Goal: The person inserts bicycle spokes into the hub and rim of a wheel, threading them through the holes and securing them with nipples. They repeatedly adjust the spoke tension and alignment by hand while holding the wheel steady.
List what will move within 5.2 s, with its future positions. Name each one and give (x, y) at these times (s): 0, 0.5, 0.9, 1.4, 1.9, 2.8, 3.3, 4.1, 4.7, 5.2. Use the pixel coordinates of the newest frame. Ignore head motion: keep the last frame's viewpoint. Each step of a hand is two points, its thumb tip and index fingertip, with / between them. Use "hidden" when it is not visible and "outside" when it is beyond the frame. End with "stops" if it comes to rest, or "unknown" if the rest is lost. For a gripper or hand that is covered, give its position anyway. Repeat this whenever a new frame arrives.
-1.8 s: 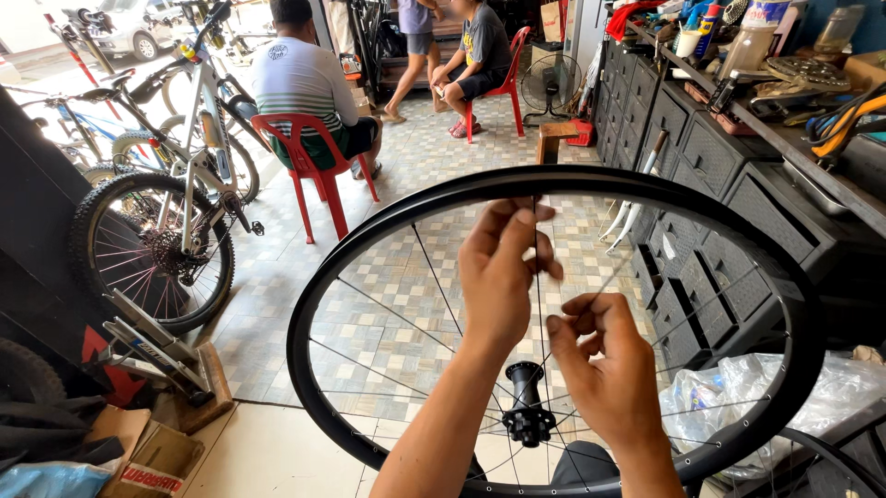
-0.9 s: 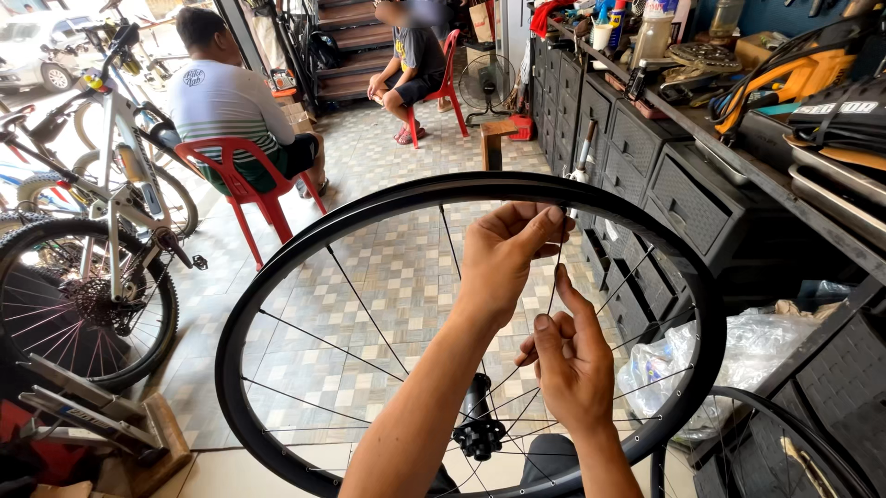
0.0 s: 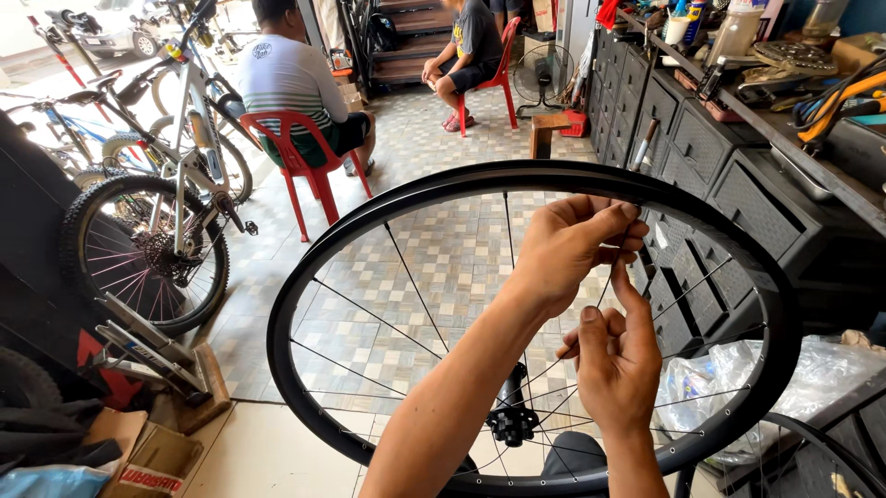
black bicycle wheel, partly laced: (527, 340) (529, 342) (528, 333) (519, 332) (520, 333) (518, 333) (515, 333) (508, 323) (478, 265) (508, 283)
left hand: (624, 206)/(630, 210) (634, 211)/(638, 220) (641, 213)/(644, 222) (636, 215)/(636, 219) (640, 214)/(647, 228) (627, 219)/(630, 210) (627, 212)/(639, 217) (539, 143)/(556, 136) (528, 120)/(503, 113) (524, 140)/(468, 113)
right hand: (586, 314)/(612, 266) (583, 312)/(611, 264) (585, 311)/(612, 267) (585, 315)/(616, 264) (587, 315)/(619, 269) (589, 316)/(622, 265) (585, 312)/(616, 263) (663, 321)/(734, 280) (790, 339)/(827, 319) (718, 251)/(761, 219)

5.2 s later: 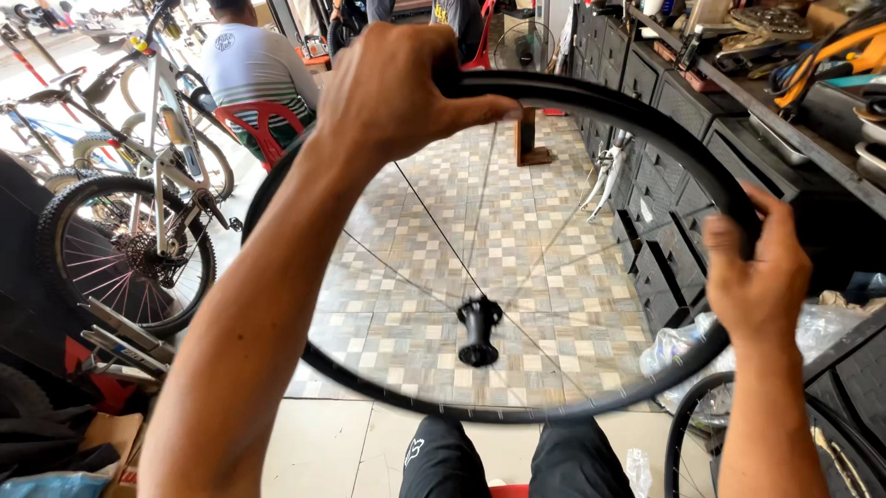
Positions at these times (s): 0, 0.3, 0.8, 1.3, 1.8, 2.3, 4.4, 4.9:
black bicycle wheel, partly laced: (496, 263) (513, 304) (523, 301) (513, 301) (466, 289) (469, 284) (488, 293) (502, 292)
left hand: (506, 114)/(447, 88) (501, 122)/(457, 109) (482, 313)/(454, 301) (499, 306)/(506, 309) (465, 320)/(467, 324) (457, 311)/(455, 321) (470, 297)/(483, 308) (469, 295)/(481, 306)
right hand: (705, 221)/(748, 187) (703, 221)/(727, 221) (699, 217)/(712, 222) (693, 219)/(705, 209) outside outside unknown

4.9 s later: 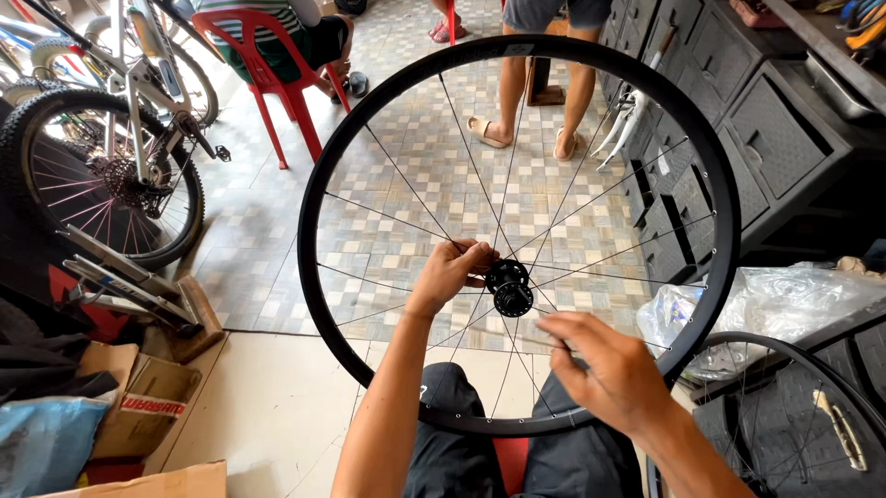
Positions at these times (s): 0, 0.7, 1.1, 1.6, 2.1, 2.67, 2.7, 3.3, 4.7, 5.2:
thin black spoke: hidden (555, 395) (555, 397) (555, 397) (554, 396) (554, 395) (554, 395) (548, 391) (534, 388) (530, 375)
thin black spoke: hidden (447, 346) (448, 345) (446, 345) (446, 344) (443, 339) (443, 339) (441, 338) (440, 325) (445, 302)
right hand: (556, 345)/(546, 320) (530, 362)/(519, 331) (527, 360)/(517, 329) (528, 361)/(518, 329) (527, 362)/(518, 331) (527, 358)/(520, 327) (527, 358)/(520, 327) (523, 358)/(516, 326) (515, 351)/(516, 326) (513, 332)/(521, 318)

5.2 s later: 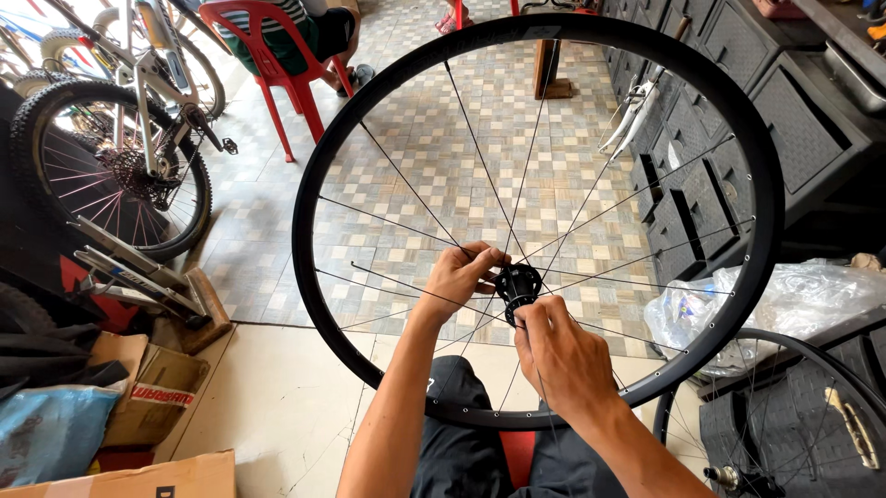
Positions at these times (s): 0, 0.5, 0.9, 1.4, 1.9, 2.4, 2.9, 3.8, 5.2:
thin black spoke: (450, 300) (449, 294) hidden hidden hidden (490, 475) (482, 476) (481, 477) (420, 458)
right hand: (518, 330)/(527, 316) (511, 318)/(522, 307) (514, 368)/(523, 334) (529, 461)/(534, 439) (529, 436)/(525, 406) (532, 426)/(524, 391) (532, 426)/(522, 391) (530, 426)/(522, 393) (542, 400)/(521, 368)

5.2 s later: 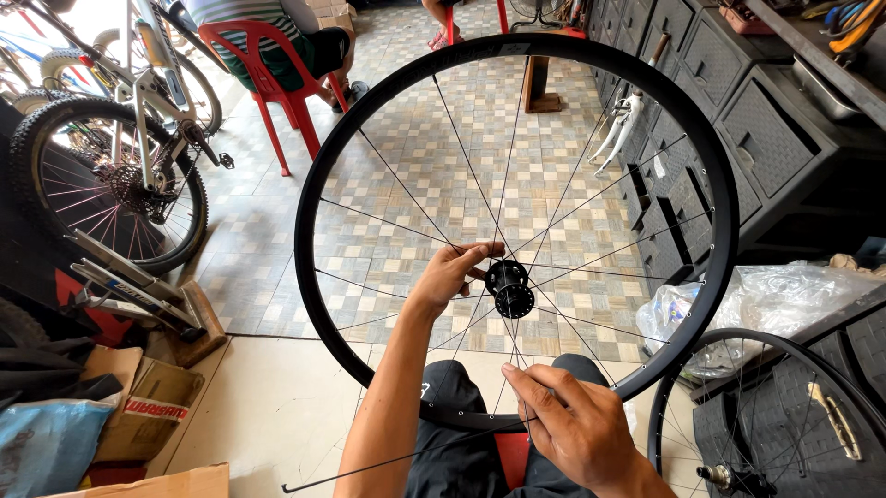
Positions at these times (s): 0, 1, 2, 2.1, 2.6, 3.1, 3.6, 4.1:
thin black spoke: (518, 360) (529, 390) (529, 391) (529, 391) (528, 376) (516, 347) (495, 295) (479, 260)
thin black spoke: (413, 455) hidden hidden hidden hidden (395, 483) (415, 379) (430, 299)
left hand: (485, 247)/(501, 248) (486, 246)/(501, 249) (484, 247)/(500, 249) (484, 248)/(499, 249) (484, 250)/(495, 245) (473, 245)/(477, 243) (471, 248)/(479, 247) (473, 250)/(487, 258)
right hand: (531, 398)/(509, 365) (545, 485)/(532, 464) (540, 474)/(529, 454) (534, 480)/(523, 457) (550, 444)/(528, 424) (531, 394)/(518, 364) (504, 345)/(506, 315) (494, 318)/(505, 299)

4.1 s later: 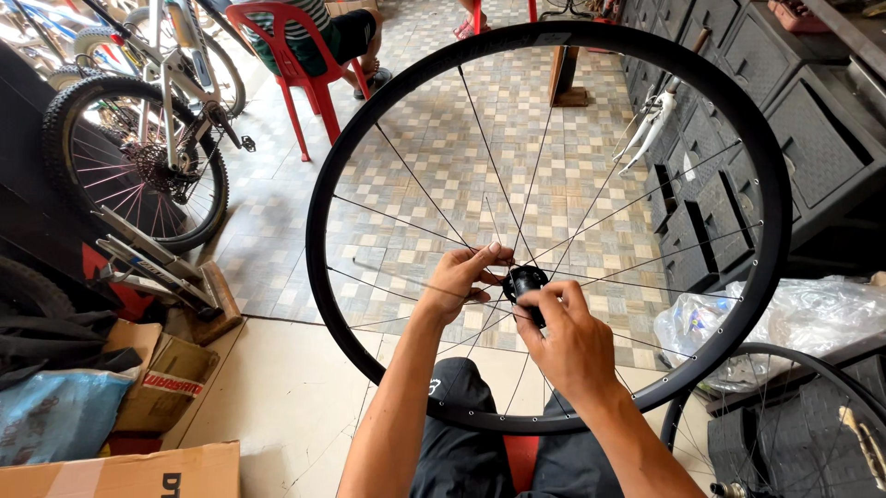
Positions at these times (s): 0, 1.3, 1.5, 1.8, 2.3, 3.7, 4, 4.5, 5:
black bicycle wheel, partly laced: (544, 237) (562, 248) (560, 251) (560, 254) (572, 256) (549, 247) stops
thin black spoke: (501, 256) (460, 249) (443, 243) (432, 238) (448, 246) hidden hidden hidden hidden
thin black spoke: (450, 293) hidden hidden hidden hidden (643, 69) (683, 116) hidden hidden
left hand: (495, 246)/(509, 255) (426, 202)/(409, 159) (429, 202)/(423, 161) (421, 210)/(412, 166) (432, 216)/(444, 190) (535, 288)/(538, 282) (533, 289)/(538, 283) (533, 292)/(538, 289) (529, 293)/(535, 291)
right hand: (514, 317)/(527, 297) (532, 322)/(547, 306) (562, 263)/(578, 269) (611, 276)/(609, 278) (418, 177)/(425, 138) (613, 130)/(618, 118) (690, 245)/(668, 230) (723, 418)/(710, 409) (587, 248)/(584, 248)

